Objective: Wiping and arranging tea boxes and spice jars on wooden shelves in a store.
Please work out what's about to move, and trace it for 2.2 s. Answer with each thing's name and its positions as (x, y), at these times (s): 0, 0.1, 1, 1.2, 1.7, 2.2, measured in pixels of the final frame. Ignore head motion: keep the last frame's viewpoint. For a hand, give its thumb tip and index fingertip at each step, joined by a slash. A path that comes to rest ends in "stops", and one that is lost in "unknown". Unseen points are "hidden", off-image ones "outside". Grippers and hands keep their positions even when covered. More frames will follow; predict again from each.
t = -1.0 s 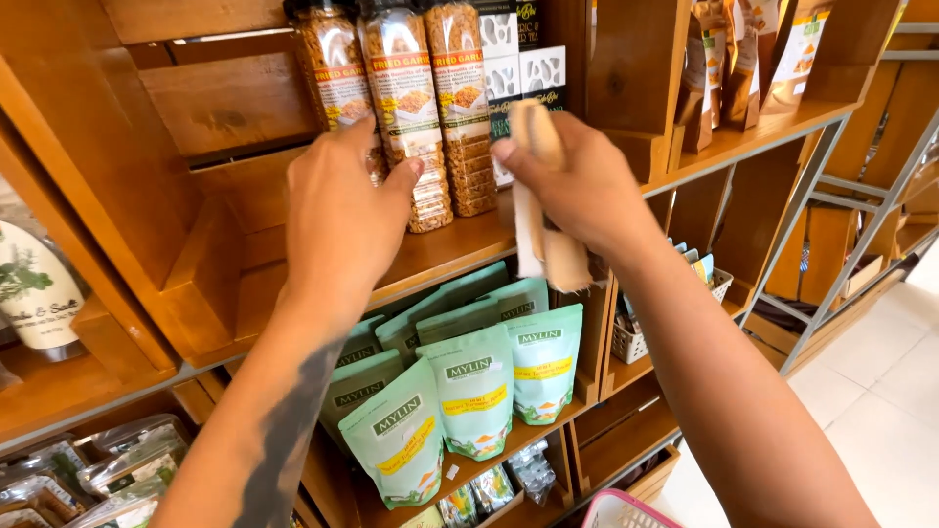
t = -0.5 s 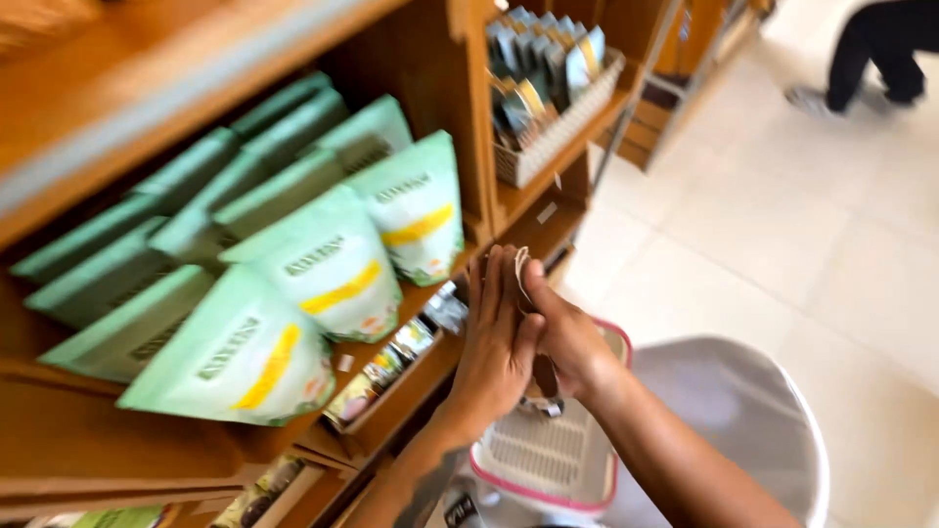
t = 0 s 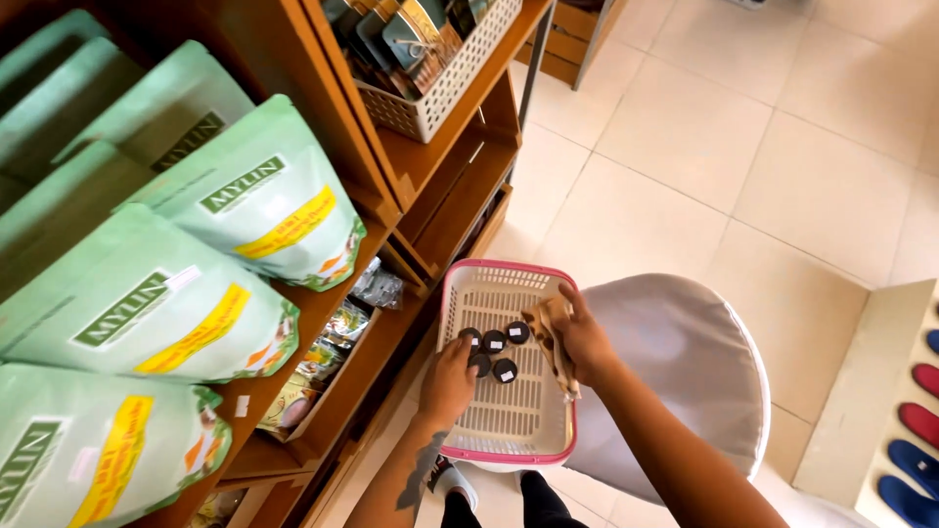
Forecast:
beige wiping cloth: (552, 337) (551, 354) hidden hidden hidden (529, 414)
spice jar with black lid: (480, 364) (480, 364) (485, 364) (471, 373) (464, 378) (445, 381)
left hand: (476, 367)/(469, 334) (469, 376)/(468, 342) (483, 380)/(489, 355) (470, 390)/(466, 363) (450, 386)/(435, 359) (435, 377)/(415, 349)
right hand: (552, 317)/(551, 292) (548, 329)/(547, 313) (557, 404)/(535, 361) (566, 408)/(549, 363) (552, 409)/(532, 368) (521, 394)/(513, 380)

